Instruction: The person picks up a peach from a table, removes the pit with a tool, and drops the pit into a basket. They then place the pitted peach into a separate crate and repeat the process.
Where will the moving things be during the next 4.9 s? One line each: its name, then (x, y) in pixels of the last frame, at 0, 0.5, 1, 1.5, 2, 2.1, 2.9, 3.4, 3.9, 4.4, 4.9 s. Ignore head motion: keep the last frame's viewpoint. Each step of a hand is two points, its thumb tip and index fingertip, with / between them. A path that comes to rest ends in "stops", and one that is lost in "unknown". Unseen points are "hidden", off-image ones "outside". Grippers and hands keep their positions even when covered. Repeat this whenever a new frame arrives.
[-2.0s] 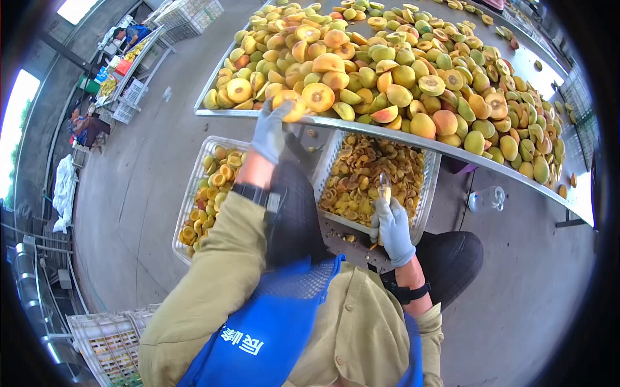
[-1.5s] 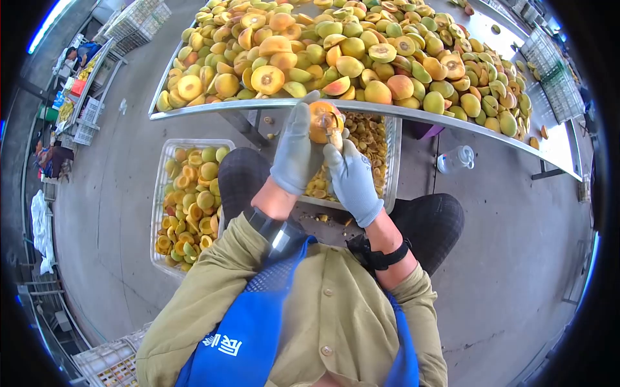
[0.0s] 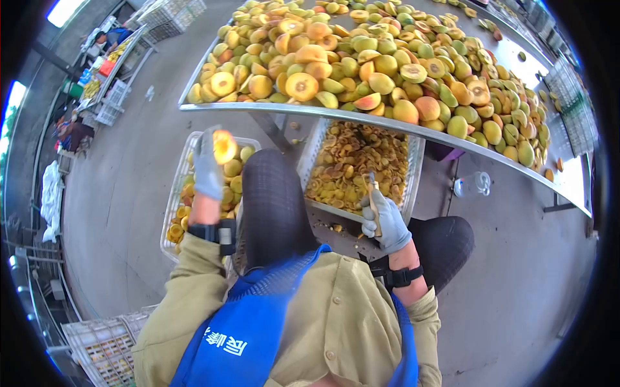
wooden-handled pitting tool: (374, 196) (372, 192) (374, 186) (368, 161) (376, 167) (369, 169) (365, 173) (365, 182) (372, 195) (369, 183) (384, 185)
peach half: (260, 86) (258, 85) (253, 73) (347, 138) (369, 150) (365, 151) (371, 150) (371, 163) (268, 133) hidden hidden
left hand: (207, 135)/(218, 133) (261, 88)/(257, 72) (258, 75)/(254, 66) (319, 117)/(347, 113) (350, 132)/(370, 122) (350, 128)/(366, 122) (364, 128)/(375, 132) (364, 141)/(374, 146) (260, 128)/(262, 118) (273, 128)/(271, 116) (375, 106)/(366, 93)
right hand: (376, 189)/(365, 205) (373, 188)/(363, 202) (373, 184)/(363, 197) (360, 173)/(359, 181) (372, 176)/(362, 185) (361, 178)/(360, 185) (371, 173)/(357, 194) (374, 180)/(360, 198) (369, 190)/(358, 203) (370, 184)/(359, 198) (385, 183)/(370, 194)

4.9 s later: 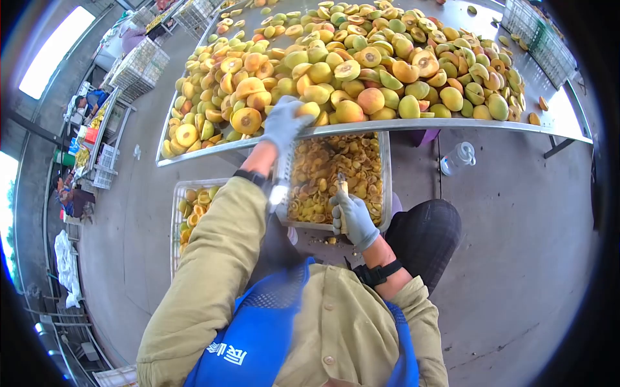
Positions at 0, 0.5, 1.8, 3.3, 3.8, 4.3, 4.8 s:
wooden-handled pitting tool: (342, 191) (332, 170) (311, 180) (340, 195) (338, 209) (343, 213) (341, 214)
white crate of pitted peaches: (199, 221) (199, 221) (199, 221) (199, 221) (199, 221) (203, 248) (208, 243)
peach half: (307, 111) (305, 175) (299, 164) (227, 166) hidden hidden hidden
left hand: (312, 118)/(303, 108) (298, 178)/(295, 153) (279, 150)/(298, 146) (207, 162)/(217, 157) (167, 267)/(165, 265) (193, 282)/(189, 285) (188, 253)/(177, 250)
right hand: (341, 189)/(332, 204) (329, 175)/(321, 186) (303, 189)/(307, 190) (338, 197)/(336, 214) (337, 212)/(342, 218) (339, 216)/(341, 222) (335, 217)/(341, 221)

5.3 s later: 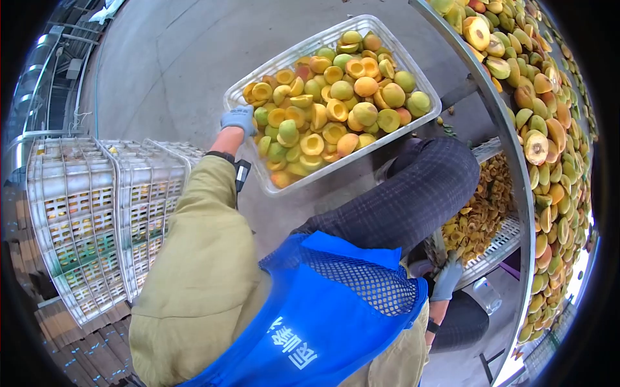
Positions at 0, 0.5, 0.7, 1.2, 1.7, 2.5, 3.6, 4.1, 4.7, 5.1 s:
wooden-handled pitting tool: (457, 254) (459, 256) (463, 259) (474, 259) (476, 258) (477, 259) (514, 275) (515, 273) (511, 260) (506, 254)
white crate of pitted peaches: (329, 104) (329, 105) (329, 101) (385, 133) stops
peach half: hidden hidden hidden hidden hidden (556, 216) (527, 264) (530, 272) (527, 261) (525, 259)
left hand: (257, 130)/(248, 112) (264, 127)/(255, 107) (268, 125)/(258, 104) (529, 157)/(537, 141) (560, 207)/(564, 186) (553, 215)/(558, 218) (545, 247)/(539, 253) (545, 260)/(540, 259) (540, 251)/(535, 250) (538, 247)/(532, 249)
right hand: (452, 255)/(449, 254) (454, 255)/(450, 260) (457, 257)/(451, 261) (473, 259)/(463, 258) (472, 258)/(465, 260) (473, 260)/(467, 259) (509, 281)/(502, 276) (509, 278)/(504, 273) (506, 264)/(500, 260) (500, 259)/(498, 256)

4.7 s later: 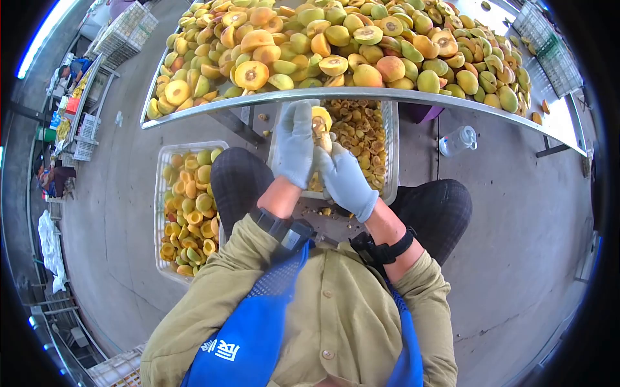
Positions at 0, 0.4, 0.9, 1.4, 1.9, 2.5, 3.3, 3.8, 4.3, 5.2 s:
wooden-handled pitting tool: (325, 140) (323, 143) (321, 144) (322, 148) (315, 163) (347, 158) (364, 152) (314, 149) (309, 158) (319, 165)
peach half: (319, 122) (318, 124) (315, 127) (317, 128) (317, 142) hidden hidden hidden hidden hidden
peach half: (332, 65) (332, 65) (332, 65) (332, 65) (332, 65) (332, 65) (300, 85) (300, 131) (303, 138) (271, 123)
left hand: (303, 105)/(316, 107) (300, 106)/(315, 110) (296, 110)/(309, 112) (305, 111)/(315, 113) (302, 118)/(328, 130) (189, 154)/(185, 140) (313, 84)/(306, 72) (269, 114)/(294, 108) (280, 113)/(306, 119) (259, 122)/(260, 113)
right hand: (318, 151)/(322, 153) (316, 155)/(324, 152) (315, 154)/(323, 155) (316, 152)/(313, 182) (320, 155)/(313, 182) (341, 168)/(346, 175) (358, 157)/(352, 165) (307, 162)/(316, 164) (302, 166)/(302, 185) (331, 159)/(316, 183)

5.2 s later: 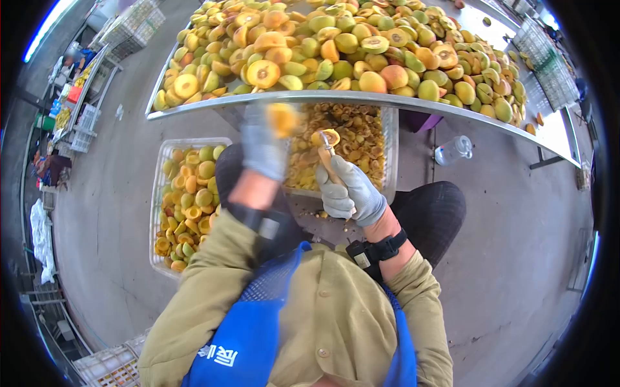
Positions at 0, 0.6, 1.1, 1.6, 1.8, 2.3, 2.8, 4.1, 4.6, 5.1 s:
wooden-handled pitting tool: (327, 160) (357, 164) (372, 158) (344, 126) (343, 127) (337, 135) (354, 160) (350, 133) (338, 132) (331, 139)
peach half: (373, 83) (373, 83) (361, 68) (331, 109) (333, 109) (340, 115) (234, 129) hidden hidden hidden
left hand: (272, 117)/(273, 108) (339, 86)/(332, 73) (364, 64)/(362, 56) (317, 88)/(334, 87) (319, 85)/(336, 86) (328, 88)/(345, 98) (238, 121)/(240, 110) (307, 91)/(324, 95) (314, 91)/(332, 95) (317, 95)/(332, 105)
right hand: (339, 154)/(325, 175) (354, 164)/(347, 178) (367, 159)/(358, 169) (339, 135)/(339, 150) (335, 136)/(336, 144) (344, 134)/(332, 158) (360, 153)/(346, 170) (347, 141)/(342, 150) (332, 139)/(332, 140) (328, 138)/(324, 164)

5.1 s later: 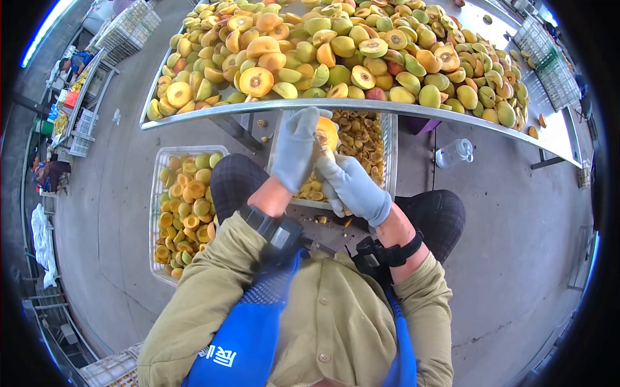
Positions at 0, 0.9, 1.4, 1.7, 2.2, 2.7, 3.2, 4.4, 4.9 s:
wooden-handled pitting tool: (326, 156) (351, 181) (375, 170) (376, 168) (374, 141) (356, 148) (349, 160) (358, 184) (359, 178)
peach half: (373, 46) (373, 46) (377, 47) (371, 50) (355, 114) (353, 124) (348, 137) (163, 182) (171, 270)
left hand: (311, 108)/(327, 117) (190, 152)/(185, 138) (375, 46)/(366, 36) (382, 51)/(367, 32) (361, 100)/(366, 88) (339, 97)/(351, 101) (345, 111)/(356, 121) (151, 176)/(152, 170) (165, 264)/(164, 261)
right hand: (323, 156)/(320, 181) (358, 173)/(344, 194) (378, 167)/(359, 185) (378, 165)/(363, 183) (366, 151)/(361, 161) (344, 156)/(341, 165) (357, 156)/(345, 186) (355, 194)/(364, 188) (355, 183)/(355, 184)

